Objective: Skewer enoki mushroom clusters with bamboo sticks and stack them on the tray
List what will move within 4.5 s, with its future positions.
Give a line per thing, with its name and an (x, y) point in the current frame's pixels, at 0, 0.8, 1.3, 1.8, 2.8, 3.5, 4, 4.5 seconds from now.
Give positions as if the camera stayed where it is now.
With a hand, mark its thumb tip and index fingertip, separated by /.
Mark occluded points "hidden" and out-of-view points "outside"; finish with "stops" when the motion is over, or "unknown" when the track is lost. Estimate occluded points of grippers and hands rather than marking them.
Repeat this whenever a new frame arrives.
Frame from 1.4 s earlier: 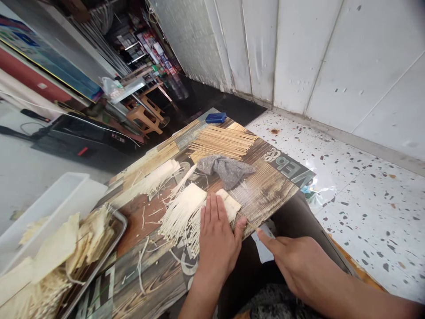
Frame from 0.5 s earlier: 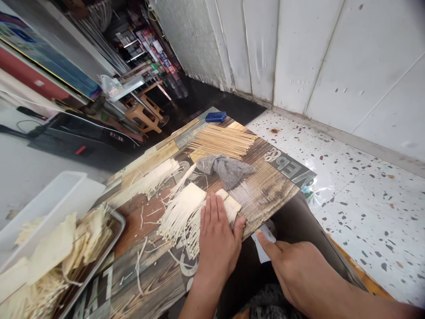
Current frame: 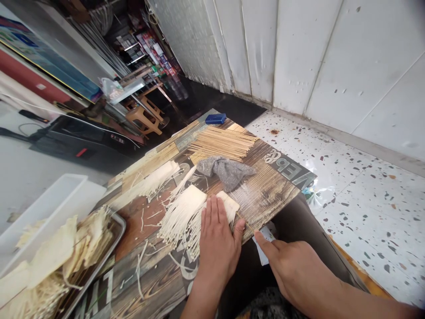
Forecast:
flat enoki mushroom cluster: (217, 217) (215, 216) (215, 215) (215, 214) (218, 222) (218, 222) (232, 226) (233, 225)
bamboo skewer: (251, 228) (246, 221) (242, 218) (243, 219) (245, 221) (257, 226) (264, 229) (262, 227)
small thin enoki tuft: (184, 181) (184, 181) (184, 181) (184, 181) (188, 175) (205, 207) (217, 201) (218, 200)
right hand: (278, 266)/(252, 234) (270, 250)/(248, 227) (263, 240)/(243, 221) unknown

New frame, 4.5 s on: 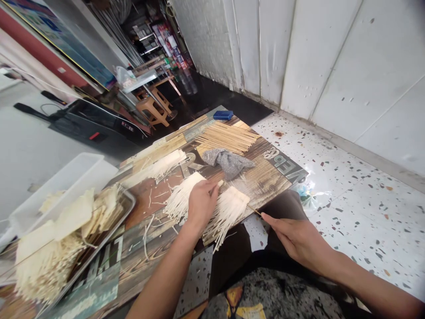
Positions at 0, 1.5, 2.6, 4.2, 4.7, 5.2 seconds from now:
flat enoki mushroom cluster: (230, 207) (222, 204) (220, 195) (15, 240) (50, 231) (50, 217)
bamboo skewer: (255, 211) (244, 202) (244, 197) (57, 200) (55, 180) hidden
left hand: (217, 186)/(221, 186) (216, 185)/(222, 187) (234, 199)/(217, 178) outside (14, 228)/(37, 228) (23, 201)/(35, 204)
right hand: (279, 227)/(260, 214) (263, 219)/(247, 207) (256, 213)/(243, 203) (26, 212)/(40, 216) (38, 155)/(57, 167) (100, 161)/(107, 173)

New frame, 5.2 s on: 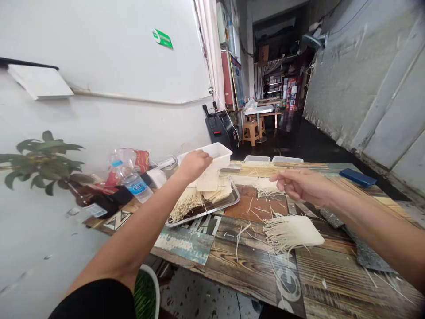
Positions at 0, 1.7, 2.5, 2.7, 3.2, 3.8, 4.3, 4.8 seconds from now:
flat enoki mushroom cluster: (296, 231) (296, 231) (296, 231) (296, 231) (300, 232) (323, 245) (305, 240) (301, 240)
bamboo skewer: hidden hidden hidden hidden (376, 256) outside (359, 302) (353, 298)
right hand: (276, 171)/(270, 180) (418, 265)/(402, 256) (372, 227)/(381, 228) (391, 226)/(395, 231) outside/(400, 293) outside outside outside

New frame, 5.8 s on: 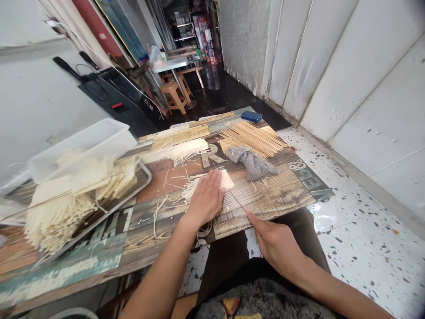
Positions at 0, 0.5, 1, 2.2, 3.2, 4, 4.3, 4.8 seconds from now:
bamboo skewer: (239, 203) (240, 204) (243, 210) (239, 209) (240, 206) (236, 200) stops
left hand: (223, 188)/(220, 173) (234, 197)/(227, 177) (237, 199)/(223, 178) unknown
right hand: (261, 227)/(248, 213) (258, 227)/(248, 212) (262, 238)/(248, 221) (255, 236)/(244, 219) (259, 230)/(246, 215) (251, 223)/(240, 205) (248, 222)/(238, 204) (245, 219)/(237, 202)

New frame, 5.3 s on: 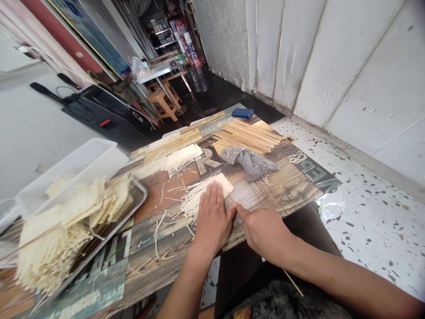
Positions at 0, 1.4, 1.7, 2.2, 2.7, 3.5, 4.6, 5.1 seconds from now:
flat enoki mushroom cluster: hidden (209, 190) (210, 190) (210, 189) (210, 189) (209, 192) (225, 168) (230, 178)
bamboo skewer: (236, 205) hidden (235, 202) (233, 199) (232, 197) (233, 198) (227, 189) (234, 202)

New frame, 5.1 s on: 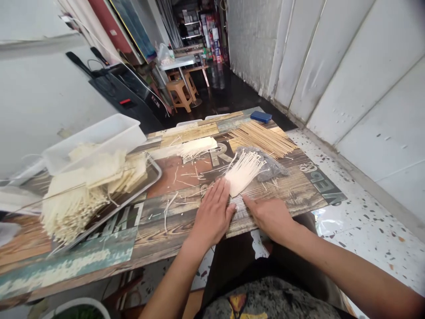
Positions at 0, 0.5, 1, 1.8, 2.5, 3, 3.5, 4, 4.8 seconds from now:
flat enoki mushroom cluster: (242, 174) (240, 174) (238, 175) (240, 176) (239, 175) (239, 175) (239, 175) (239, 174) (236, 160)
bamboo skewer: (242, 197) (237, 197) (238, 202) (240, 200) (240, 198) (239, 196) (239, 196) (236, 193) (252, 174)
left hand: (233, 203)/(231, 183) (236, 208)/(235, 188) (239, 210)/(235, 189) (232, 207)/(225, 185) (228, 204)/(226, 184) (227, 205)/(226, 185) (227, 204)/(226, 184) (227, 205)/(225, 185) (210, 199)/(197, 175)
right hand: (253, 208)/(244, 196) (246, 209)/(239, 198) (251, 217)/(242, 204) (261, 219)/(244, 203) (263, 214)/(243, 200) (259, 212)/(242, 199) (257, 210)/(241, 197) (251, 205)/(237, 194) (261, 184)/(252, 182)

